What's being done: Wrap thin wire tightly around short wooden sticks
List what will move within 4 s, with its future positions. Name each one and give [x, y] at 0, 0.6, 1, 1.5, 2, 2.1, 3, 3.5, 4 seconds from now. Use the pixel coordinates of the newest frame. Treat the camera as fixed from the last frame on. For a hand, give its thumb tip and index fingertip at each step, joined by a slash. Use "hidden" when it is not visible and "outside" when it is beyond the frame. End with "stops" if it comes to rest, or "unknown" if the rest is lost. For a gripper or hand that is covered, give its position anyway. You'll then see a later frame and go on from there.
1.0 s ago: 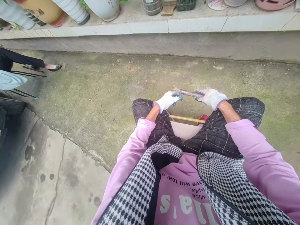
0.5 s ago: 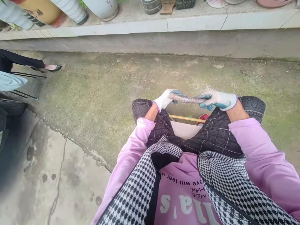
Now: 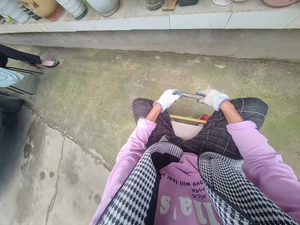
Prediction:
thick wire-wrapped wooden stick: [191, 96] [184, 97] [189, 86] [191, 100] [195, 83] [196, 84] [194, 83] [189, 107] [194, 87]
left hand: [180, 97]/[180, 99] [184, 101]/[184, 101] [185, 103]/[186, 105] [179, 96]/[179, 97] [187, 104]/[186, 105] [186, 104]/[185, 106] [183, 104]/[187, 106] [180, 98]/[181, 99] [189, 98]/[187, 99]
right hand: [198, 101]/[195, 98] [191, 107]/[188, 103] [186, 95]/[189, 97] [197, 106]/[197, 104] [192, 96]/[191, 91] [194, 95]/[193, 90] [190, 94]/[191, 91] [197, 111]/[196, 111] [192, 100]/[190, 94]

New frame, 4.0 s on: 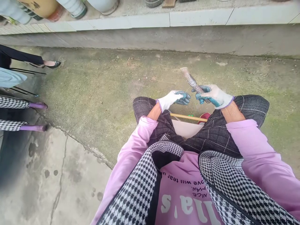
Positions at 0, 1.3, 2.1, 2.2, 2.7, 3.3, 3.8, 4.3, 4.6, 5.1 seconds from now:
thick wire-wrapped wooden stick: [195, 85] [196, 83] [199, 78] [198, 80] [198, 79] [192, 105] [189, 105] [190, 96] [192, 109] [203, 75]
left hand: [189, 96]/[187, 98] [181, 96]/[180, 97] [184, 91]/[182, 93] [182, 93]/[182, 95] [181, 95]/[180, 94] [180, 102]/[179, 99] unknown
right hand: [193, 98]/[191, 93] [198, 92]/[198, 87] [196, 90]/[197, 86] [197, 91]/[198, 87] [197, 91]/[197, 85] [199, 107]/[198, 107] [196, 114]/[194, 111] [196, 103]/[194, 102] [201, 112]/[201, 111] [195, 88]/[197, 83]

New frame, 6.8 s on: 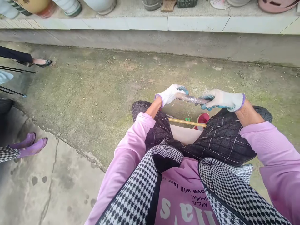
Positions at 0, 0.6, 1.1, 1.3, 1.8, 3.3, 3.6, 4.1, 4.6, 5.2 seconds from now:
thick wire-wrapped wooden stick: [195, 100] [200, 69] [195, 61] [203, 45] [196, 79] [210, 46] [215, 44] [214, 43] [209, 48] [196, 71]
thin metal wire: hidden hidden hidden [192, 62] hidden [197, 62] [198, 59] [200, 60] [201, 66] [196, 67]
thin stick spool of wire: hidden [175, 100] [181, 101] [183, 100] [185, 100] [187, 98] stops
left hand: [184, 95]/[185, 96] [187, 79]/[186, 80] [187, 75]/[188, 75] [186, 80]/[189, 80] [181, 76]/[182, 77] [191, 77]/[191, 79] [191, 69]/[191, 75] [189, 74]/[192, 78] [193, 81]/[194, 82] [188, 78]/[191, 80]
right hand: [199, 106]/[197, 101] [204, 77]/[204, 75] [195, 76]/[194, 73] [196, 64]/[197, 58] [203, 84]/[202, 84] [201, 54]/[205, 54] [204, 53]/[208, 52] [204, 50]/[206, 45] [199, 67]/[197, 61] [198, 82]/[198, 80]

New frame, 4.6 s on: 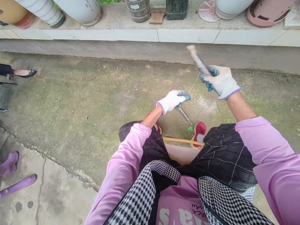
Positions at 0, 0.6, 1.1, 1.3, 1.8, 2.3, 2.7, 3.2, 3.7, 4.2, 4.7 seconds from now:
thick wire-wrapped wooden stick: [202, 66] [190, 90] [191, 79] [194, 76] [194, 76] [193, 76] [192, 78] [195, 75] [190, 109] [194, 76] [192, 105]
thin metal wire: [195, 83] [190, 84] [186, 84] [186, 81] [186, 80] [186, 81] [186, 84] [188, 83] hidden hidden hidden
thin stick spool of wire: [185, 116] [184, 115] [184, 115] [185, 114] [186, 114] [185, 114] [185, 113] [186, 115] [188, 115] [188, 113] [190, 110]
left hand: [187, 98]/[188, 100] [182, 94]/[185, 97] [187, 94]/[189, 96] [187, 88]/[189, 91] [183, 83]/[184, 89] [182, 87]/[184, 90] [182, 90]/[183, 92] [186, 94]/[188, 95] [181, 100]/[181, 101] [187, 105]/[190, 106] [179, 95]/[179, 96]
right hand: [192, 86]/[191, 78] [192, 102]/[193, 98] [187, 92]/[184, 84] [189, 89]/[184, 84] [189, 89]/[193, 83] [189, 89]/[193, 85] [185, 88]/[187, 82] [191, 85]/[194, 83] [195, 114]/[197, 111] [195, 86]/[195, 84] [199, 109]/[200, 108]

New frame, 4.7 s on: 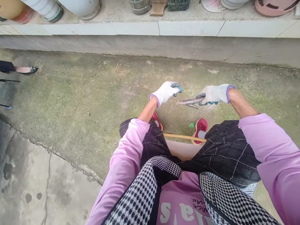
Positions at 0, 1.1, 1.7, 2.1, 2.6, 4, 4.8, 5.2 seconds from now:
thick wire-wrapped wooden stick: [193, 101] [194, 98] [189, 102] [204, 62] [193, 101] [189, 86] [200, 68] [193, 97]
thin stick spool of wire: [192, 106] [189, 104] [186, 102] [184, 100] [185, 100] [186, 98] [178, 100] [173, 100]
left hand: [181, 91]/[180, 92] [181, 94]/[182, 95] [181, 90]/[181, 89] [188, 95]/[187, 95] [181, 94]/[182, 95] [181, 88]/[182, 90] [186, 98]/[186, 101] [182, 87]/[181, 88]
right hand: [201, 105]/[202, 104] [200, 104]/[201, 102] [195, 108]/[196, 102] [195, 76]/[199, 72] [198, 105]/[201, 102] [191, 99]/[192, 95] [201, 79]/[203, 77] [198, 104]/[201, 101]

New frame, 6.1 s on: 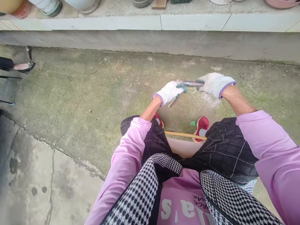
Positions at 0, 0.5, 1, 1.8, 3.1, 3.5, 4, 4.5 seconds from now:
thick wire-wrapped wooden stick: [193, 84] [190, 87] [197, 66] [194, 75] [189, 81] [197, 67] [189, 97] [205, 54]
thin stick spool of wire: [173, 101] [172, 98] [171, 99] [167, 100] hidden [162, 89] [162, 101] [168, 104]
left hand: [183, 91]/[183, 94] [184, 86]/[183, 86] [186, 95]/[187, 97] [184, 86]/[185, 88] [185, 88]/[186, 90] [187, 92]/[189, 95] [182, 90]/[182, 90] [188, 93]/[189, 94]
right hand: [199, 92]/[200, 88] [191, 99]/[193, 93] [198, 76]/[198, 73] [190, 89]/[193, 85] [189, 93]/[193, 89] [195, 81]/[199, 78] [193, 105]/[195, 101] [198, 72]/[199, 67]

